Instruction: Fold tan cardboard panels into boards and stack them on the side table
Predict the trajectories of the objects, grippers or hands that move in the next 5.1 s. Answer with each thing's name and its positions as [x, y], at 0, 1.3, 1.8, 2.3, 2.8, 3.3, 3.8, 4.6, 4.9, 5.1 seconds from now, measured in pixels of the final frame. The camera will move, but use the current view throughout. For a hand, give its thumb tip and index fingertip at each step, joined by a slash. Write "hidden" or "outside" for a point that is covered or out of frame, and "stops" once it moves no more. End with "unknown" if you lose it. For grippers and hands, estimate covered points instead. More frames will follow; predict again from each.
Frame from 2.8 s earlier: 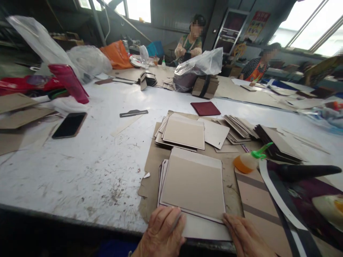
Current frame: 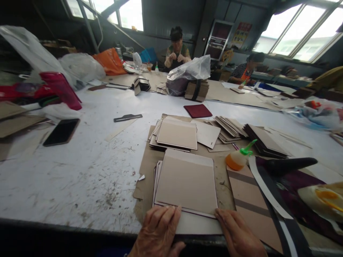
left hand: [182, 241]/[180, 212] [184, 237]/[184, 209] [184, 235]/[185, 212] [182, 233]/[186, 213] [181, 232]/[186, 213] [179, 232]/[185, 212] [180, 233]/[187, 214] [166, 215]/[174, 197] [170, 179]/[174, 167] [185, 201]/[182, 170]
right hand: [221, 224]/[215, 211] [224, 197]/[221, 194] [193, 166]/[193, 159] [186, 159]/[189, 161] [186, 158]/[189, 159] [186, 158]/[189, 160] [187, 159]/[188, 160] [209, 167]/[207, 167] [208, 170]/[206, 167] [206, 169]/[204, 166]

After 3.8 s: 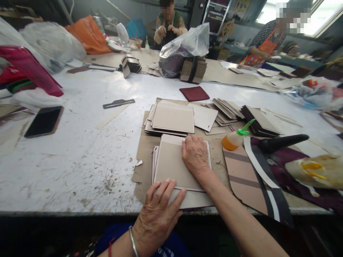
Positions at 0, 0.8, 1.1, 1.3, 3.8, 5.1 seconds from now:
cream board with tan cardboard panel: [181, 162] [185, 162] [187, 163] [187, 163] [172, 115] [172, 115]
left hand: [180, 209]/[186, 192] [166, 195]/[173, 179] [168, 162]/[171, 150] [183, 181]/[180, 153] [138, 110]/[140, 110] unknown
right hand: [184, 142]/[186, 143] [207, 149]/[205, 149] [206, 151]/[204, 149] [204, 151]/[202, 148] unknown

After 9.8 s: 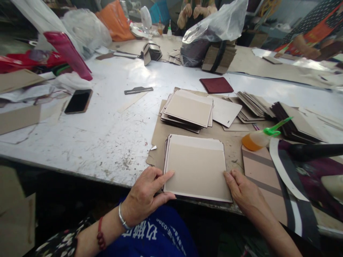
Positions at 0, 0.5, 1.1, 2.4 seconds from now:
left hand: [170, 193]/[172, 172] [170, 193]/[172, 172] [171, 191]/[176, 174] [172, 192]/[181, 179]
right hand: [225, 174]/[230, 183] [224, 174]/[228, 182] [224, 175]/[228, 183] [190, 166]/[194, 144]

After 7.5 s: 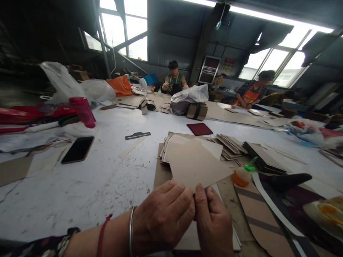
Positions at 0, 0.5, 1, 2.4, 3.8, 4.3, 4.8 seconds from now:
tan cardboard panel: [197, 166] [247, 197] [210, 207] [198, 210] stops
left hand: [188, 208]/[192, 204] [182, 250]/[186, 245] [171, 206]/[172, 208] [175, 210]/[170, 219] stops
right hand: [200, 187]/[197, 202] [269, 232]/[264, 234] [243, 228]/[240, 230] [226, 219]/[230, 230] [228, 223]/[226, 227] [226, 224]/[227, 228] [225, 220]/[228, 230]

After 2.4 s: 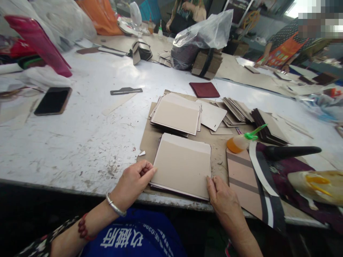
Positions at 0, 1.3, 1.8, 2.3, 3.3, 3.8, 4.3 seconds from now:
left hand: [157, 169]/[152, 175] [154, 168]/[151, 175] [154, 168]/[150, 174] [156, 168]/[151, 175] [153, 167]/[151, 174] [154, 169]/[151, 174] [154, 172]/[161, 164]

